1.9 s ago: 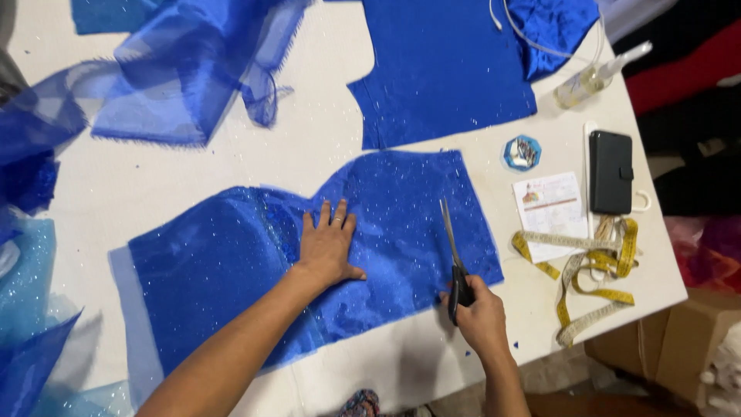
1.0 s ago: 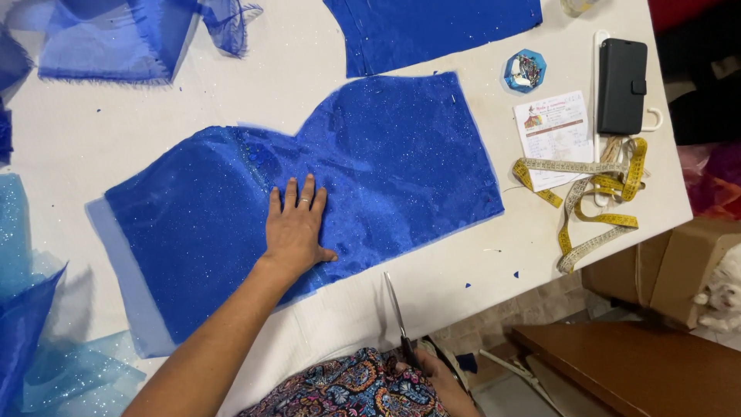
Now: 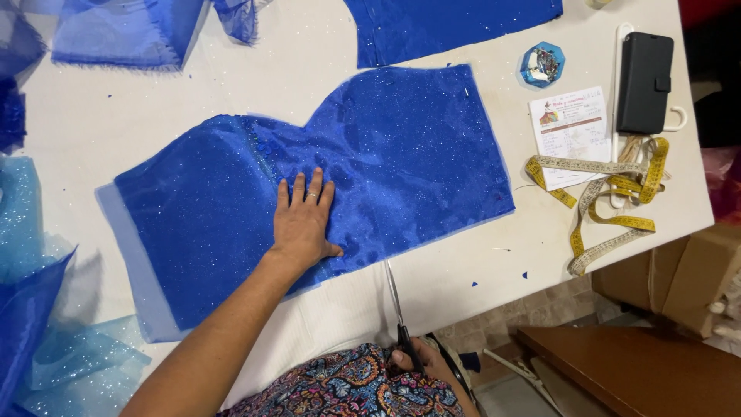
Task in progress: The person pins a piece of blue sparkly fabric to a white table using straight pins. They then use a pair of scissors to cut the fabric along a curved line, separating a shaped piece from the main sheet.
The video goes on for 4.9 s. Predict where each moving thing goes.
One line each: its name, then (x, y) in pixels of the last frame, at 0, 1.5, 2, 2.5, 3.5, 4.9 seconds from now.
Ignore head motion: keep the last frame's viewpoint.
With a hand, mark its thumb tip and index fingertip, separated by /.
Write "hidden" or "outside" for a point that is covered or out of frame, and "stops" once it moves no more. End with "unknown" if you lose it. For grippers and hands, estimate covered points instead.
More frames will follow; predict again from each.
black-handled scissors: (402, 324) (390, 311) (391, 310) (388, 300) (384, 284) (380, 262)
right hand: (391, 350)/(402, 361) (384, 337)/(390, 344) (383, 337)/(392, 346) (382, 328)/(389, 333) (374, 310)/(383, 319) (369, 284)/(381, 296)

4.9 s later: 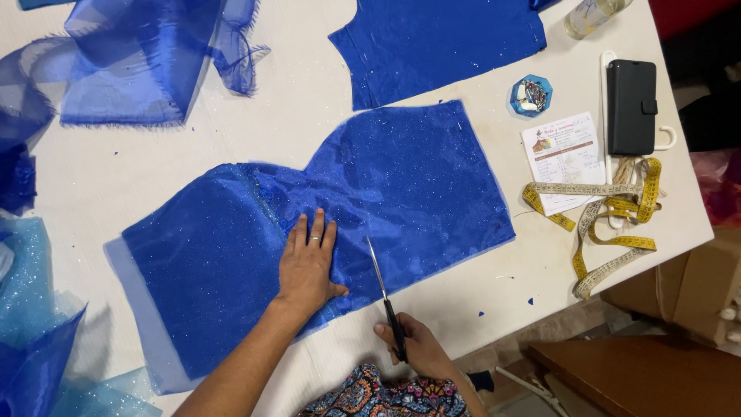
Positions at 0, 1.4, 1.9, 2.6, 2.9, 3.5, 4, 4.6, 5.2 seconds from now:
black-handled scissors: (386, 300) (376, 273) (373, 262) (370, 246) (370, 243) (365, 234) (364, 226) (362, 216) (359, 206)
right hand: (376, 325)/(389, 335) (364, 296)/(382, 309) (360, 286)/(378, 300) (355, 269)/(372, 282) (356, 266)/(370, 278) (352, 256)/(366, 270) (350, 246)/(365, 260) (346, 235)/(365, 251) (344, 224)/(359, 241)

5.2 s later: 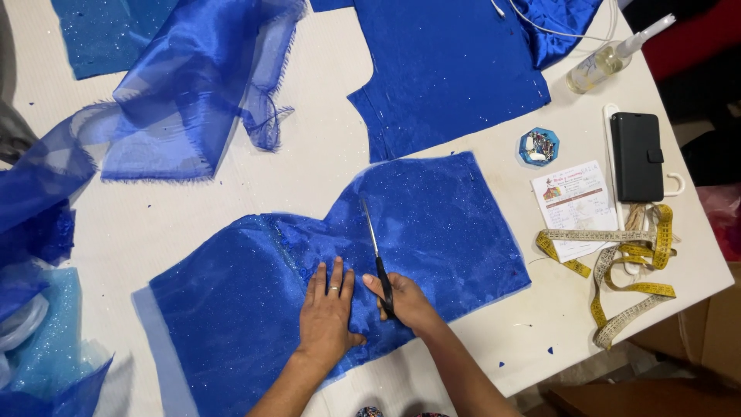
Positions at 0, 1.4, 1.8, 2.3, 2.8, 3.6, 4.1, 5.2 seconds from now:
black-handled scissors: (379, 258) (374, 237) (374, 232) (373, 230) (371, 226) (377, 409) outside outside
left hand: (363, 344)/(350, 270) (365, 344)/(350, 269) (365, 344)/(350, 269) (366, 344)/(350, 269) (364, 344)/(349, 269) (366, 339)/(352, 280) (359, 327)/(351, 297) (49, 202)/(50, 197)
right hand: (364, 277)/(378, 293) (357, 253)/(374, 270) (356, 246)/(372, 265) (356, 244)/(372, 261) (354, 241)/(370, 259) outside outside outside

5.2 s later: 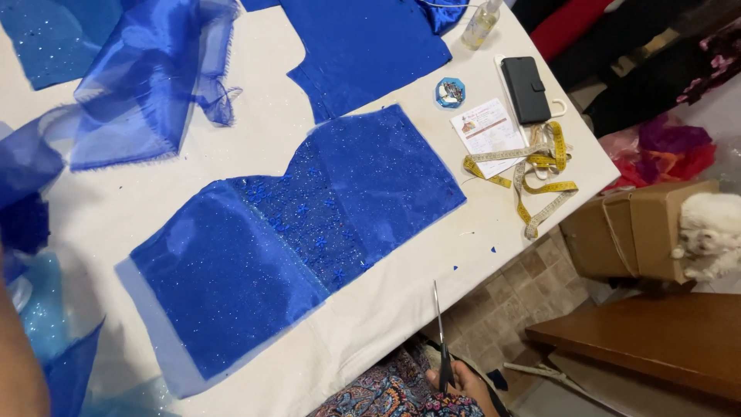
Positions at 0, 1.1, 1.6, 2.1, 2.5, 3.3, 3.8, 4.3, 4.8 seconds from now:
black-handled scissors: (443, 345) (497, 199) (445, 244) (409, 291) (422, 301) (421, 313) (411, 311) (396, 305) (400, 312)
left hand: (17, 193)/(18, 188) (373, 270)/(354, 246) (365, 262)/(353, 244) (337, 247)/(336, 238) (342, 233)/(336, 227) (358, 247)/(359, 246) (361, 253)/(364, 251) stops
right hand: (428, 370)/(438, 380) (493, 222)/(500, 229) (457, 282)/(451, 271) (419, 315)/(411, 313) (433, 316)/(425, 324) (430, 325)/(419, 328) (421, 325)/(417, 326) (397, 321)/(393, 327) (407, 327)/(405, 323)

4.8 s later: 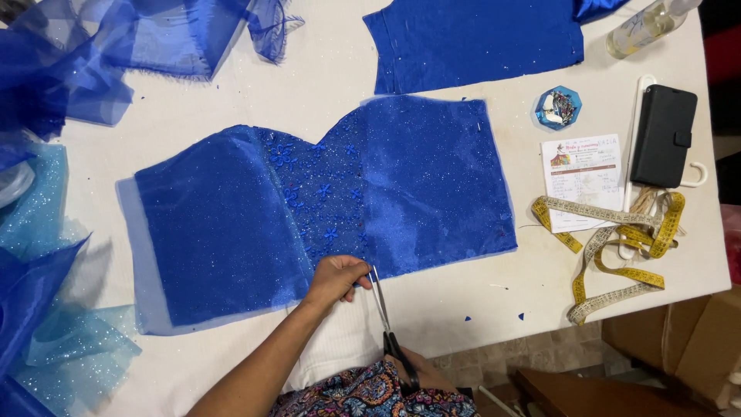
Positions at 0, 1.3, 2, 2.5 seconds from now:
black-handled scissors: (388, 332) (404, 340) (389, 326) (467, 341)
right hand: (387, 356)/(389, 344) (401, 365)/(402, 379) (389, 356)/(384, 343) (467, 371)/(461, 360)

